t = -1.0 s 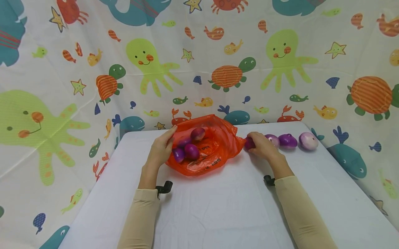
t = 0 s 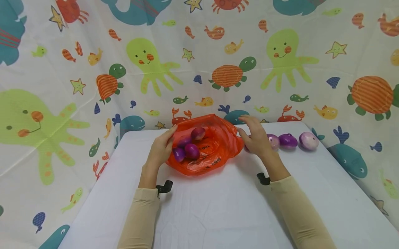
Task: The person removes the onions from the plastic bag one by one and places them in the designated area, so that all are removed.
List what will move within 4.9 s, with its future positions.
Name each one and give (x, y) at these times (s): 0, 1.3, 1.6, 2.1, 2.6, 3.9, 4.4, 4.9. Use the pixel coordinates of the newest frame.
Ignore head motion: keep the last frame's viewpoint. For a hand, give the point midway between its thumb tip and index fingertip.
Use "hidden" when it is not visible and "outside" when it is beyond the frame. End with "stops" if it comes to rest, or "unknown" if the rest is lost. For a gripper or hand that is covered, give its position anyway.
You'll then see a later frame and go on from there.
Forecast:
large magenta onion: (191, 151) (191, 151) (191, 151) (191, 150) (191, 151) (192, 153) (196, 148) (209, 139)
right hand: (235, 124) (194, 143) (191, 144) (188, 147) (186, 149) (185, 156) (188, 150) (201, 140)

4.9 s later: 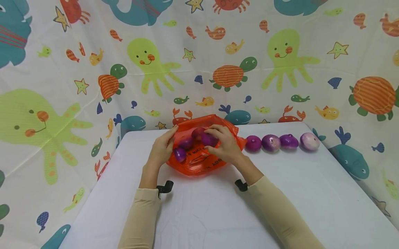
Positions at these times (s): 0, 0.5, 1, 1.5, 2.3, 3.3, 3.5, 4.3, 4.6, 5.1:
large magenta onion: (209, 139) (229, 132) (255, 127) (275, 130) (291, 137) (311, 148) (315, 150) (319, 154) stops
right hand: (202, 140) (221, 132) (247, 126) (268, 129) (284, 136) (305, 147) (309, 150) (314, 154) (316, 154) (318, 155)

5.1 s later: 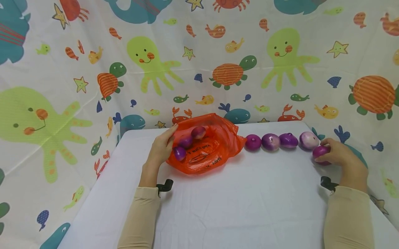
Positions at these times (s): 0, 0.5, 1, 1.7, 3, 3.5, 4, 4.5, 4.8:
right hand: (318, 154) (319, 154) (317, 154) (316, 152) (254, 127) (235, 130) (221, 133) (206, 138) (195, 144)

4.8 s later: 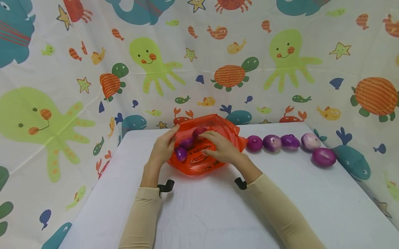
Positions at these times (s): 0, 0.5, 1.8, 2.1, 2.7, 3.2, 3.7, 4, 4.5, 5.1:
glossy violet onion: (181, 154) (181, 154) (183, 156) (186, 156) (192, 152) (200, 146) (212, 146) (220, 141) (232, 134) (248, 129)
right hand: (196, 145) (183, 153) (176, 157) (180, 157) (184, 154) (192, 148) (204, 150) (212, 143) (225, 135) (243, 130)

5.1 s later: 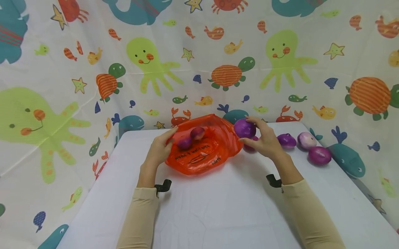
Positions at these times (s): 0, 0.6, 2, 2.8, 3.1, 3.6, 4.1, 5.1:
glossy violet onion: (245, 129) (261, 128) (286, 132) (291, 140) (293, 143) (293, 148) (293, 152) (295, 154)
right hand: (240, 130) (257, 128) (281, 131) (287, 142) (287, 144) (287, 149) (287, 154) (289, 156)

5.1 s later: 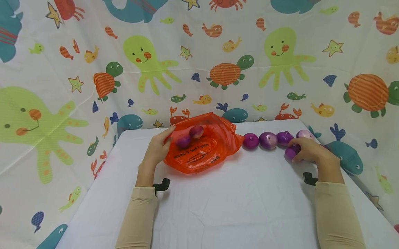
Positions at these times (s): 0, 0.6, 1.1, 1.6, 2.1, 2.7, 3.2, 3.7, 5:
right hand: (287, 154) (282, 146) (262, 132) (246, 134) (230, 136) (215, 136) (202, 139) (191, 141) (178, 141)

